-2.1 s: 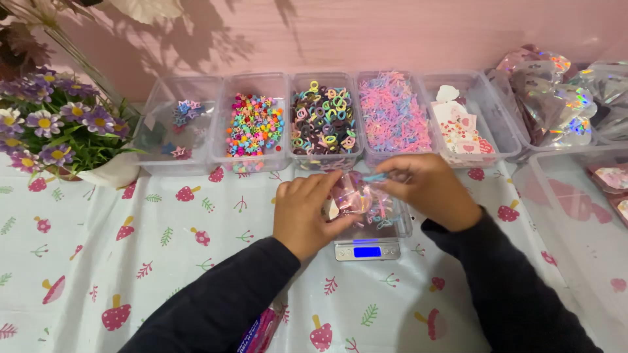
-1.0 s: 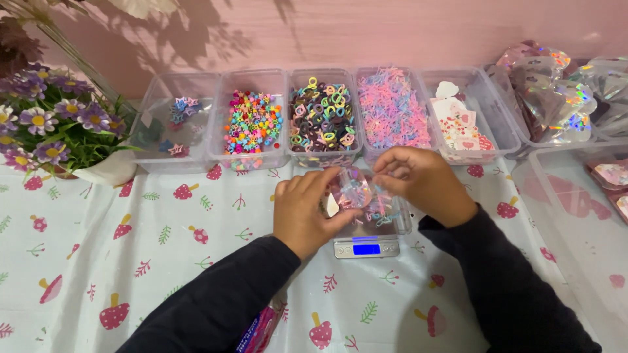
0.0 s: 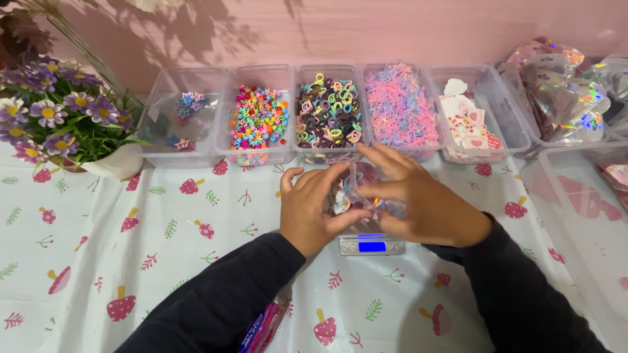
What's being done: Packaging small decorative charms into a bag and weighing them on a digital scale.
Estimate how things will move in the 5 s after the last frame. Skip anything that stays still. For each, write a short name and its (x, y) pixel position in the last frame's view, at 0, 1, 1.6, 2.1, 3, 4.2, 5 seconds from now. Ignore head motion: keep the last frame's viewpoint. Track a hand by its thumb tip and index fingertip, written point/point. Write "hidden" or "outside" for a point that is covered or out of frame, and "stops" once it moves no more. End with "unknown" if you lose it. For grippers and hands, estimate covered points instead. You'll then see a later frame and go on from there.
small pink holographic zip pouch: (353, 190) (352, 196) (352, 193) (353, 193) (334, 175) (350, 196) (339, 180)
bunch of pastel pink and blue mini elastic bands: (386, 209) (386, 209) (386, 209) (386, 209) (367, 209) (365, 195) (367, 208)
left hand: (366, 214)/(346, 163) (375, 223)/(354, 173) (374, 224)/(350, 170) (371, 218)/(350, 173) (352, 191)/(325, 151) (369, 213)/(351, 167) (358, 201)/(329, 155)
right hand: (384, 216)/(345, 195) (375, 223)/(343, 201) (392, 203)/(367, 188) (389, 202)/(373, 192) (364, 218)/(358, 205) (375, 189)/(370, 180) (368, 209)/(372, 205)

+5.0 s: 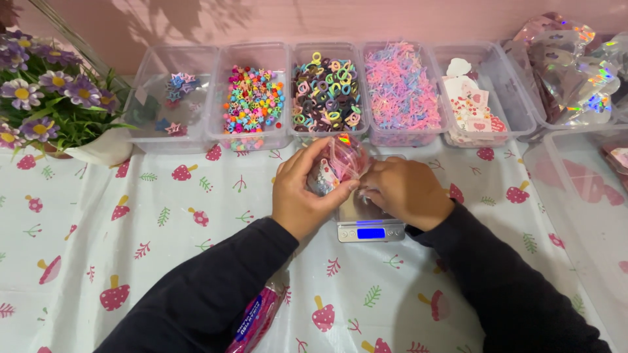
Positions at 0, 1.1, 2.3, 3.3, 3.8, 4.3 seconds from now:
small pink holographic zip pouch: (339, 165) (354, 182) (350, 194) (353, 190) (339, 164) (341, 166)
bunch of pastel pink and blue mini elastic bands: (366, 194) (369, 176) hidden hidden (380, 192) (376, 196)
left hand: (357, 187)/(327, 139) (368, 200)/(353, 153) (375, 204)/(356, 164) (375, 208)/(354, 160) (355, 184)/(324, 138) (361, 188)/(329, 140)
right hand: (368, 195)/(372, 190) (378, 174)/(374, 161) (374, 211)/(345, 145) (376, 213)/(348, 146) (391, 204)/(378, 175) (375, 188)/(376, 184)

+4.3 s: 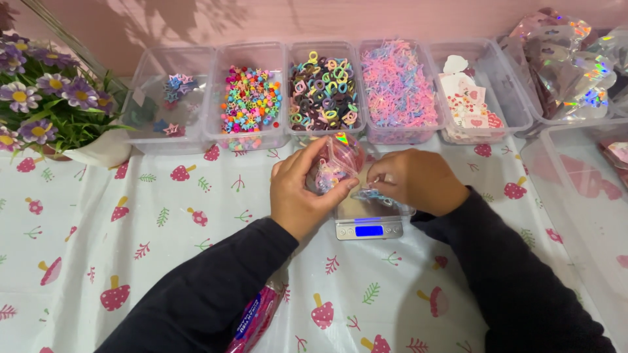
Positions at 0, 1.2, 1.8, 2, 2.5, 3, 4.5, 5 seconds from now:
small pink holographic zip pouch: (338, 165) (351, 177) (345, 189) (346, 185) (348, 174) (340, 168) (352, 179) (349, 178)
bunch of pastel pink and blue mini elastic bands: (374, 194) (362, 176) (372, 184) (375, 187) (384, 195) (367, 192) (362, 176) (357, 178)
left hand: (357, 186)/(326, 139) (362, 199)/(346, 149) (370, 201)/(350, 177) (368, 201)/(347, 153) (366, 195)/(344, 148) (359, 189)/(330, 141) (365, 202)/(348, 152) (364, 200)/(346, 150)
right hand: (373, 186)/(374, 182) (385, 166)/(372, 150) (361, 217)/(331, 150) (364, 209)/(346, 142) (401, 170)/(373, 141) (351, 202)/(364, 185) (374, 171)/(371, 160) (375, 166)/(356, 156)

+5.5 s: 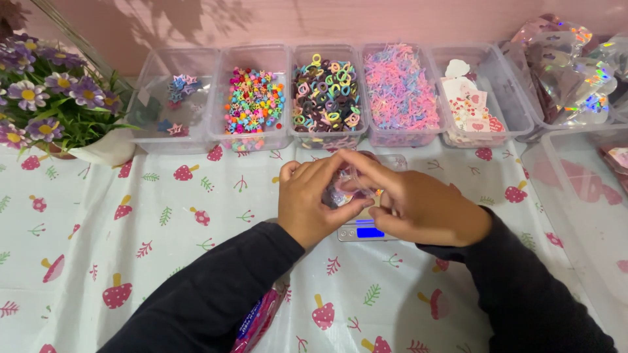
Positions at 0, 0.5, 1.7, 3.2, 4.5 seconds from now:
small pink holographic zip pouch: (348, 185) (350, 182) (341, 168) (349, 175) (351, 185)
bunch of pastel pink and blue mini elastic bands: hidden hidden (371, 191) (381, 164) hidden
left hand: (371, 202)/(348, 157) (373, 203)/(347, 151) (361, 189)/(329, 140) (362, 194)/(344, 150) (373, 204)/(353, 160)
right hand: (377, 215)/(340, 151) (389, 202)/(349, 143) (380, 185)/(379, 182) (392, 157)/(388, 145) (384, 201)/(354, 143)

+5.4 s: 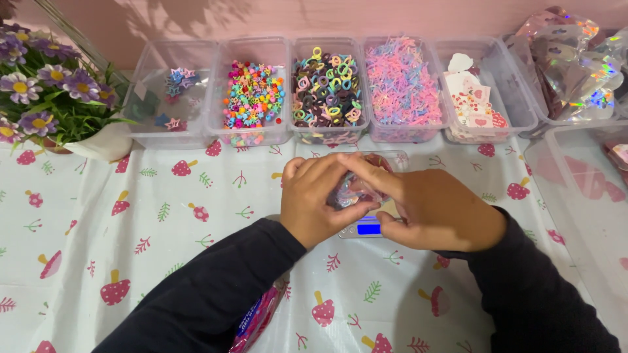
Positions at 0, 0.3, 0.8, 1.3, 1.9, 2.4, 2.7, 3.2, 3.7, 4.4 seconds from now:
small pink holographic zip pouch: (354, 187) (354, 192) (354, 187) (351, 169) (346, 165) (353, 172) (357, 181) (356, 174) (351, 172) (350, 173)
bunch of pastel pink and blue mini elastic bands: hidden hidden hidden (381, 194) (373, 195) (394, 159) (370, 171) (346, 182) stops
left hand: (377, 204)/(360, 162) (380, 208)/(364, 166) (379, 209)/(359, 160) (368, 191)/(346, 147) (364, 186)/(336, 140) (369, 192)/(346, 145) (372, 201)/(358, 153) (369, 195)/(349, 148) (367, 194)/(347, 148) (364, 194)/(342, 154)
right hand: (380, 218)/(344, 157) (387, 229)/(341, 155) (384, 204)/(354, 147) (402, 155)/(396, 148) (380, 199)/(379, 192) (402, 164)/(400, 158) (384, 176)/(376, 167) (408, 172)/(397, 162) (401, 176)/(385, 169) (392, 188)/(384, 176)

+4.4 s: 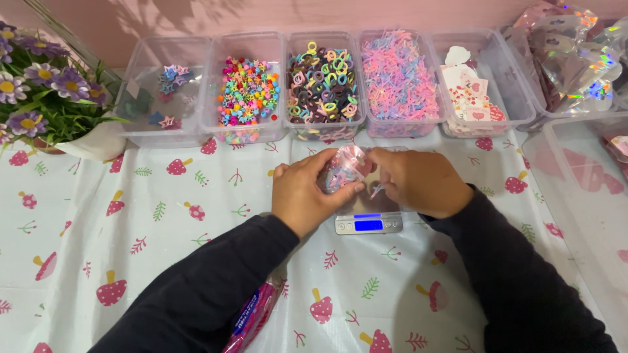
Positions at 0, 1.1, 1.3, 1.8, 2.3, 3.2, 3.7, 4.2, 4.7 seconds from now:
small pink holographic zip pouch: (346, 170) (351, 171) (352, 175) (348, 180) (350, 179) (340, 171) (352, 173) (355, 178) (395, 142)
bunch of pastel pink and blue mini elastic bands: (339, 177) (343, 180) (345, 182) (341, 187) (343, 186) (335, 180) (352, 186) (355, 190) (397, 150)
left hand: (361, 191)/(338, 151) (360, 193)/(344, 149) (365, 193)/(351, 150) (370, 195)/(350, 150) (374, 195)/(350, 147) (360, 192)/(330, 145) (345, 167)/(341, 153) (350, 175)/(347, 169) (337, 170)/(340, 159)
right hand: (390, 184)/(381, 171) (400, 165)/(398, 159) (387, 174)/(381, 167) (372, 202)/(350, 135) (385, 195)/(355, 139) (359, 179)/(355, 172) (355, 168)/(370, 131) (357, 174)/(367, 141) (403, 128)/(408, 90)

